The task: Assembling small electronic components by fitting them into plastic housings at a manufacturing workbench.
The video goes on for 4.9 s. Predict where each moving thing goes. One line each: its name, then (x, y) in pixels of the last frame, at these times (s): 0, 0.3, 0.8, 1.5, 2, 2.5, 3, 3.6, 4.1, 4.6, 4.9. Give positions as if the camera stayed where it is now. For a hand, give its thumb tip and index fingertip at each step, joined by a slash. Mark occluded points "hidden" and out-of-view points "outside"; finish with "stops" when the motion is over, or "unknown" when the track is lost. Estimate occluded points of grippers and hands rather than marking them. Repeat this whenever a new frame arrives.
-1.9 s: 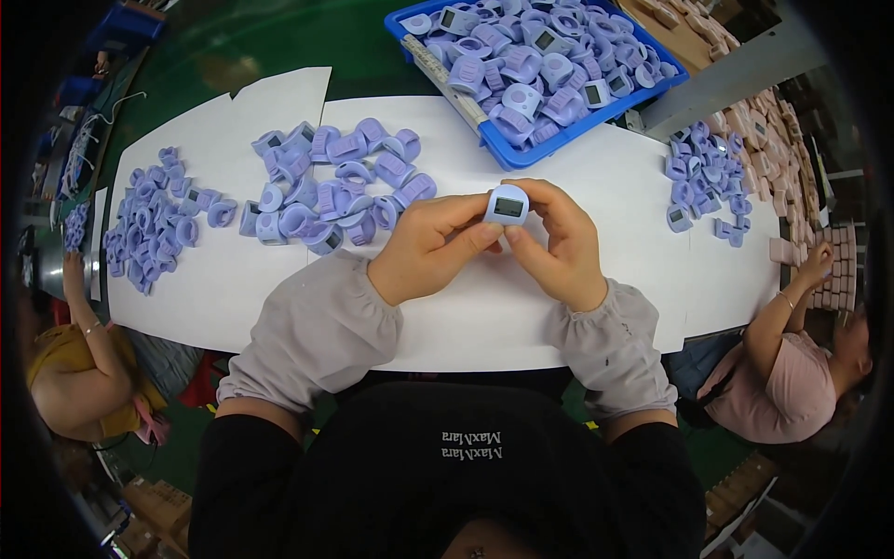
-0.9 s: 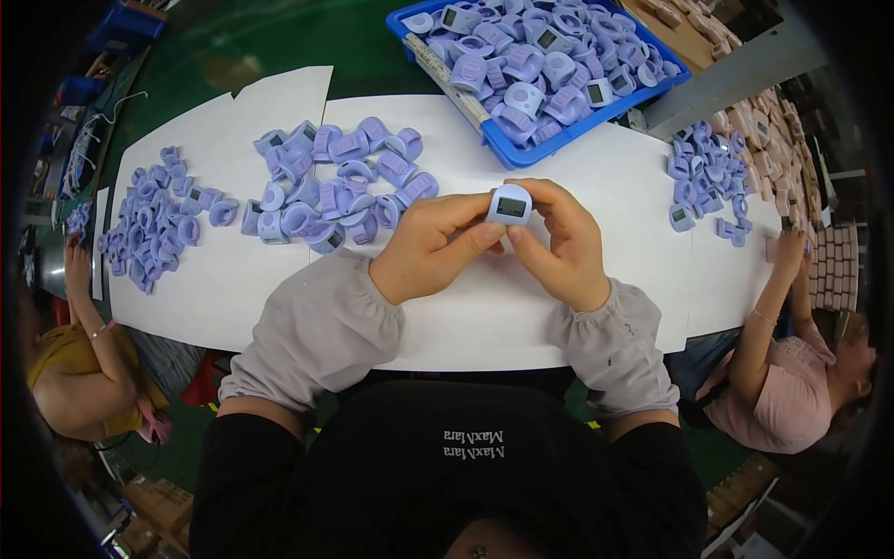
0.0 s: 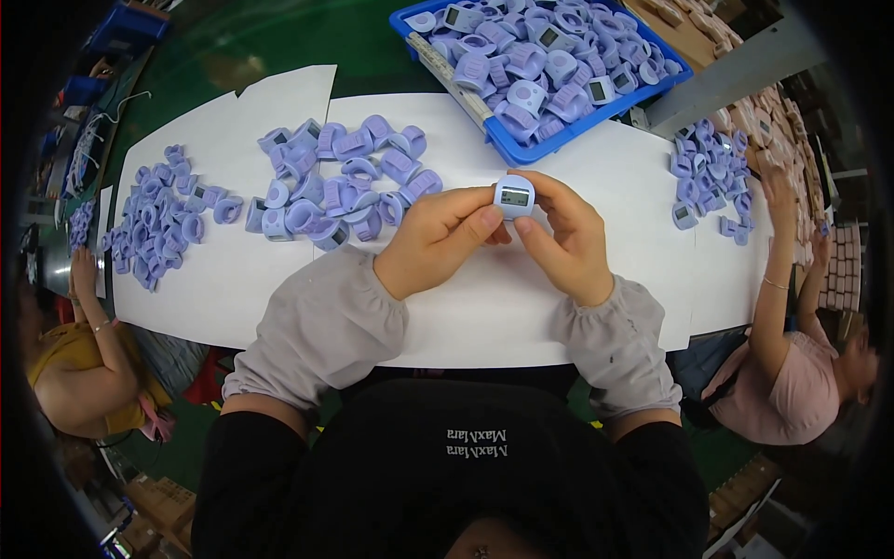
lavender ring-shaped digital counter: (514, 196) (512, 193) (520, 195) (488, 195) (491, 198) (502, 194) (503, 196) (506, 196) (509, 196) (664, 171) hidden
lavender ring-shaped digital counter: (412, 141) (412, 141) (412, 141) (412, 141) (412, 141) (412, 141) (412, 141) (412, 141) (412, 141) (412, 141) (440, 156)
left hand: (496, 216)/(515, 200) (492, 207)/(514, 209) (501, 221)/(506, 212) (477, 193)/(488, 174) (477, 204)/(485, 182) (496, 223)/(508, 207) (495, 218)/(514, 207) (497, 223)/(509, 207) (498, 224)/(516, 202) (435, 158)/(414, 121) (442, 161)/(426, 137)
right hand: (520, 223)/(514, 174) (506, 225)/(510, 172) (521, 219)/(532, 169) (486, 237)/(495, 173) (493, 239)/(495, 189) (519, 212)/(520, 162) (511, 223)/(506, 169) (513, 223)/(506, 178) (512, 225)/(506, 177) (650, 191)/(668, 170) (672, 166)/(693, 144)

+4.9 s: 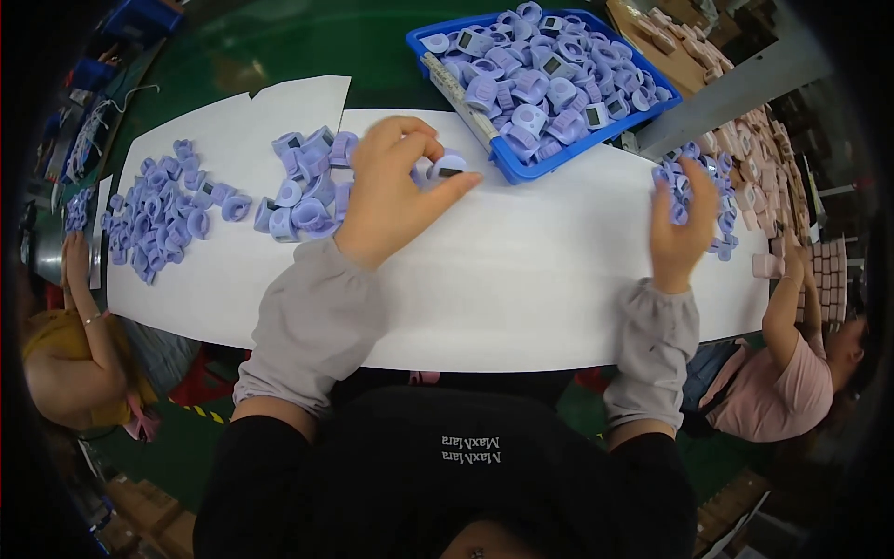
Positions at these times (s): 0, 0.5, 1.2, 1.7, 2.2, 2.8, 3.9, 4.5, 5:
lavender ring-shaped digital counter: (447, 170) (507, 197) (502, 203) (502, 202) (503, 206) stops
left hand: (448, 176)/(434, 152) (494, 217)/(517, 201) (488, 226)/(505, 204) (487, 225)/(502, 202) (487, 229)/(501, 208) (490, 224)/(508, 210) (493, 231)/(507, 215) stops
right hand: (658, 186)/(678, 165) (503, 229)/(505, 175) (501, 233)/(502, 175) (506, 236)/(504, 174) unknown

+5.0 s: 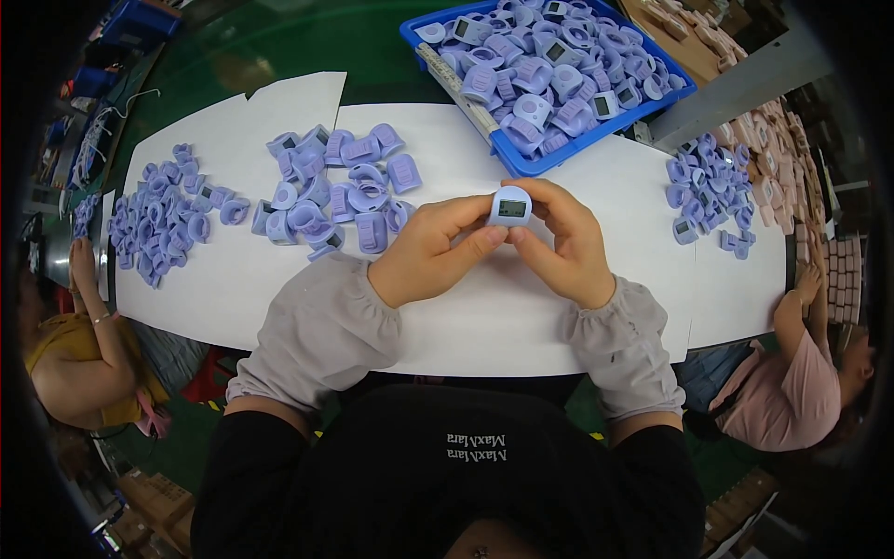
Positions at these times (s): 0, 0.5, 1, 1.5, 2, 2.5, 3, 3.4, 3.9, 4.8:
lavender ring-shaped digital counter: (511, 207) (510, 207) (508, 206) (508, 206) (512, 208) (513, 207) (513, 210) (512, 207) (569, 154) hidden
lavender ring-shaped digital counter: (404, 173) (404, 173) (404, 173) (404, 173) (404, 173) (404, 173) (404, 173) (404, 173) (408, 179) (514, 206)
left hand: (495, 234)/(513, 212) (493, 233)/(511, 211) (497, 233)/(511, 213) (498, 233)/(511, 215) (499, 234)/(515, 213) (498, 231)/(520, 214) (496, 233)/(517, 219) (499, 233)/(515, 215) (416, 189)/(413, 172) (501, 240)/(500, 215)

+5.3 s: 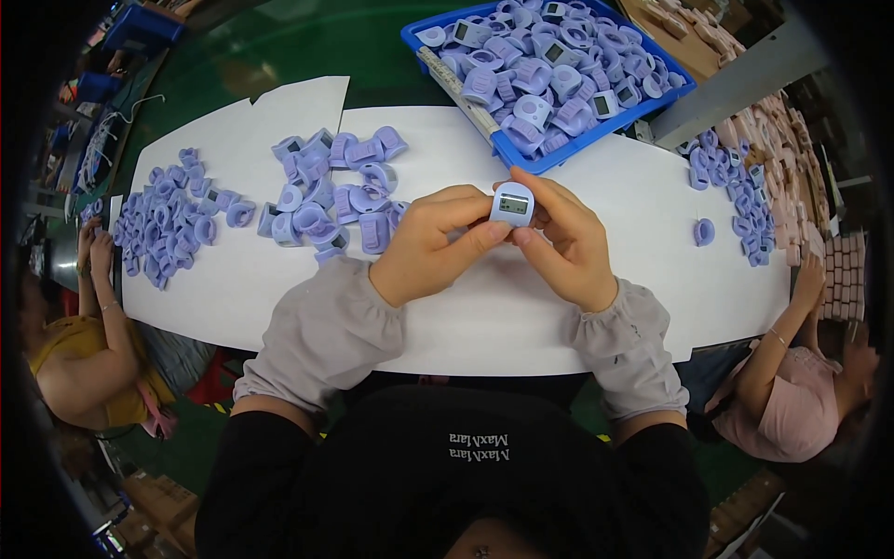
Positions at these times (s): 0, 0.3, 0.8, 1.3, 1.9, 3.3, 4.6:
lavender ring-shaped digital counter: hidden hidden hidden hidden hidden (449, 285) (504, 201)
left hand: (502, 237)/(510, 216) (501, 233)/(510, 217) (500, 235)/(508, 215) (502, 238)/(511, 218) (501, 233)/(510, 220) (456, 295)/(434, 283) (492, 224)/(509, 213)
right hand: (523, 233)/(514, 170) (524, 230)/(513, 171) (521, 232)/(512, 173) (521, 234)/(511, 176) (522, 232)/(510, 186) (690, 193)/(717, 175) (514, 229)/(507, 171)

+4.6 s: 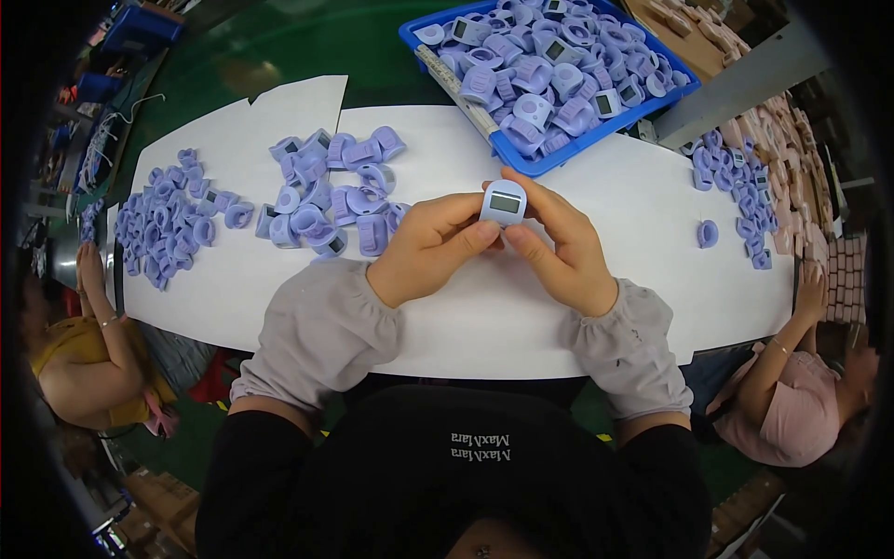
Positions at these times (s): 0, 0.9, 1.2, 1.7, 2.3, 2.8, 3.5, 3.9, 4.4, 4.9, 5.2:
lavender ring-shaped digital counter: (503, 203) (511, 209) (512, 210) (511, 210) (513, 210) (513, 208) (514, 208) (516, 208) (560, 109) hidden hidden
lavender ring-shaped digital counter: (398, 215) (398, 215) (398, 215) (398, 215) (398, 215) (398, 215) (398, 215) (398, 215) (425, 205) (454, 194) (506, 203)
left hand: (491, 226)/(508, 215) (497, 236)/(514, 219) (498, 236)/(514, 220) (500, 236)/(515, 220) (499, 237)/(516, 216) (500, 236)/(516, 212) (501, 236)/(516, 210) (503, 236)/(516, 210) (427, 213)/(396, 218) (459, 221)/(446, 205) (501, 230)/(509, 206)
right hand: (513, 231)/(506, 172) (519, 235)/(508, 185) (520, 234)/(509, 186) (518, 236)/(510, 187) (517, 236)/(509, 187) (517, 235)/(509, 184) (519, 234)/(510, 185) (519, 234)/(513, 184) (559, 143)/(575, 91) (544, 186)/(542, 144) (518, 222)/(506, 170)

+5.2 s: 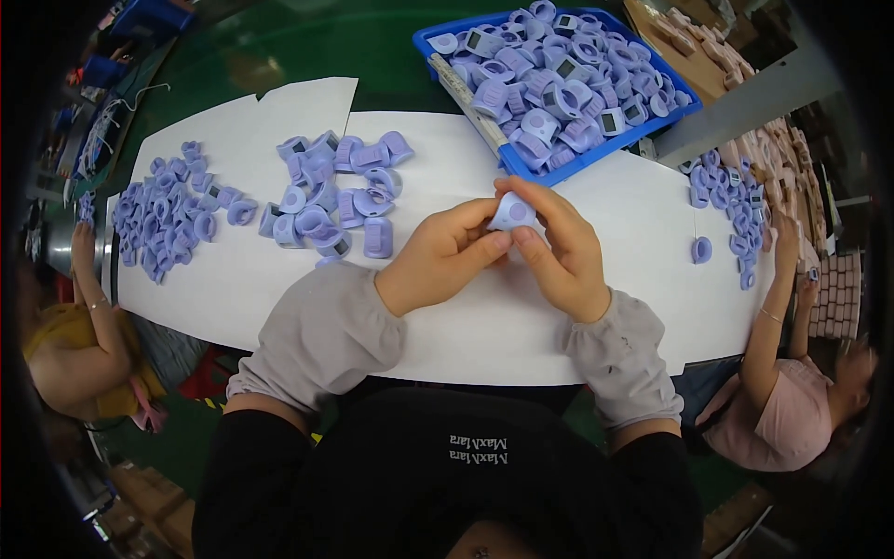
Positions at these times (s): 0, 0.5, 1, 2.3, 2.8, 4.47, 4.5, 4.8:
lavender ring-shaped digital counter: (513, 215) (508, 210) (502, 236) (499, 213) (504, 205) (506, 212) (506, 212) (512, 217)
left hand: (504, 241)/(512, 218) (490, 229)/(503, 202) (486, 244)/(509, 221) (492, 237)/(500, 228) (489, 237)/(501, 227) (495, 237)/(513, 217) stops
right hand: (521, 233)/(512, 183) (508, 253)/(513, 220) (512, 256)/(501, 213) (523, 226)/(530, 222) (526, 223)/(515, 227) (510, 242)/(509, 186) (510, 242)/(509, 186) (514, 242)/(510, 197)

